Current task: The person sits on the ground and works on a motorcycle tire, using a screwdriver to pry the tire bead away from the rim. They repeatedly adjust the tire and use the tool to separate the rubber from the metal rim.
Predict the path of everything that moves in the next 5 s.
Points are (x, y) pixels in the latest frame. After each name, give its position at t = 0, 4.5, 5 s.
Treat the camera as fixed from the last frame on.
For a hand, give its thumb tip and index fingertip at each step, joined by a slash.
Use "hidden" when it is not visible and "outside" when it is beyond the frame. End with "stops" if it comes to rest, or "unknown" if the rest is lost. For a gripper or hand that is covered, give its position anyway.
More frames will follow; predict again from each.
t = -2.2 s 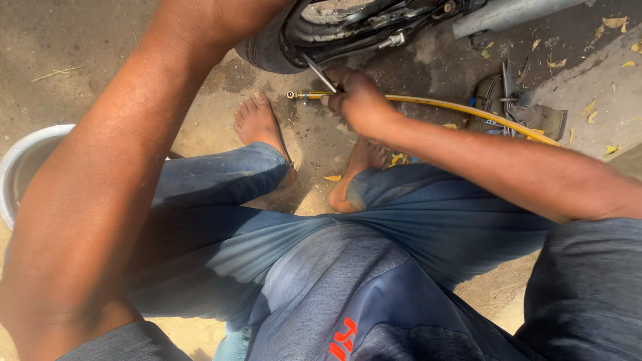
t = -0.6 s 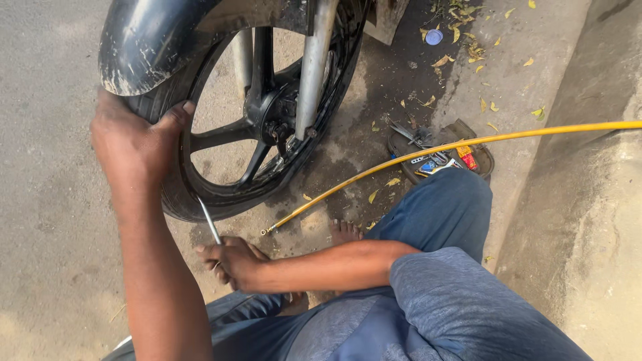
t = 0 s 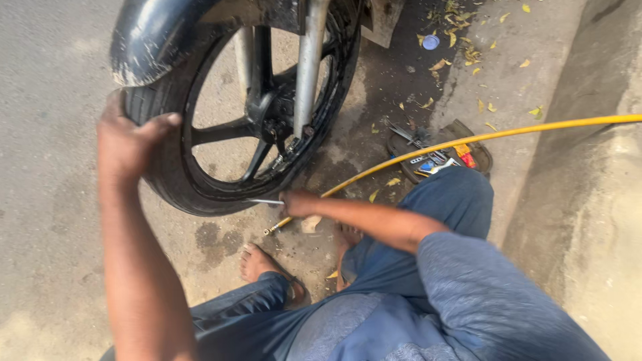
right hand: (283, 213)/(284, 205) (277, 176)/(282, 173) (303, 213)/(299, 205)

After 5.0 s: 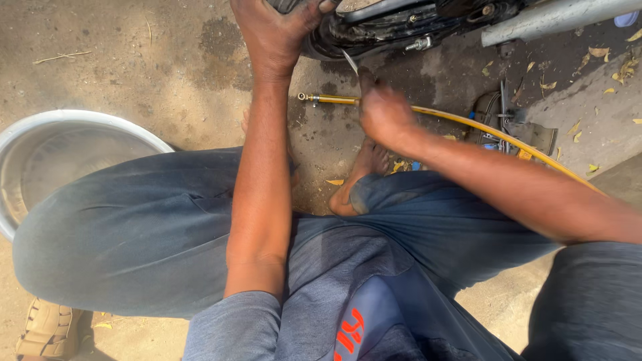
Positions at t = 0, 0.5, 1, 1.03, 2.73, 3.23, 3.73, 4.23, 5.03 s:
screwdriver with dark red handle: (358, 74) (306, 80) (311, 75) (317, 72) (350, 101) stops
motorcycle front wheel with black tire: hidden (372, 24) outside outside (340, 38) (366, 26) outside outside outside
right hand: (364, 106)/(365, 91) (289, 85)/(286, 92) (296, 101)/(302, 111) (309, 102)/(314, 108) (320, 58)/(335, 41) unknown

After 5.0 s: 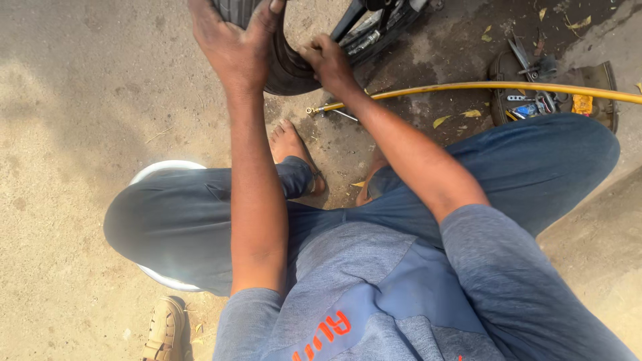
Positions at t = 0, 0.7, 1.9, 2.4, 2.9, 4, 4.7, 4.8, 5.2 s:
motorcycle front wheel with black tire: (311, 25) (303, 28) (290, 31) (304, 23) (311, 29) (304, 19) (305, 20) (302, 19) (305, 66)
left hand: (283, 9)/outside (283, 6)/outside (269, 6)/(239, 8) (276, 9)/(235, 3) (273, 6)/(248, 15) (295, 74)/(238, 49) (294, 81)/(238, 50) (295, 84)/(232, 49) (292, 66)/(273, 60)
right hand: (305, 49)/(313, 54) (325, 38)/(313, 31) (307, 34)/(300, 29) (293, 98)/(305, 40) (266, 100)/(288, 46) (303, 54)/(291, 42) (305, 52)/(298, 42) (307, 51)/(299, 41) (319, 58)/(321, 48)

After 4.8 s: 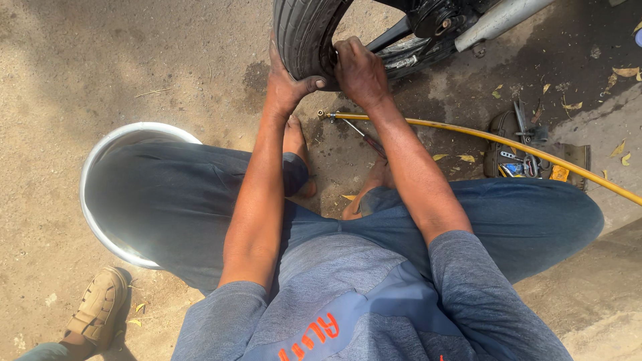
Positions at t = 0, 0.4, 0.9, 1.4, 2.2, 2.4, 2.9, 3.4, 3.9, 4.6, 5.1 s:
screwdriver with dark red handle: (364, 135) (364, 135) (368, 139) (412, 138) (402, 120) (402, 122) (368, 116) (374, 120) (363, 112) (404, 99) (413, 110)
motorcycle front wheel with black tire: (351, 28) (337, 72) (358, 65) (336, 49) (333, 52) (330, 52) (331, 60) (332, 53) (328, 53) (339, 59) (329, 56)
left hand: (326, 86)/(273, 31) (327, 69)/(309, 56) (280, 1)/(317, 1) (311, 21)/(319, 30) (307, 32)/(313, 39) (303, 32)/(309, 39) (300, 31)/(309, 39) (303, 29)/(308, 35) (297, 27)/(305, 34) (307, 44)/(314, 51) (301, 42)/(306, 48)
right hand: (343, 59)/(339, 47) (352, 69)/(357, 61) (372, 149)/(371, 146) (394, 154)/(399, 143) (386, 145)/(388, 123) (389, 136)/(391, 120) (348, 144)/(364, 117) (353, 132)/(361, 108) (338, 130)/(357, 103) (375, 104)/(377, 87) (379, 112)/(378, 99)

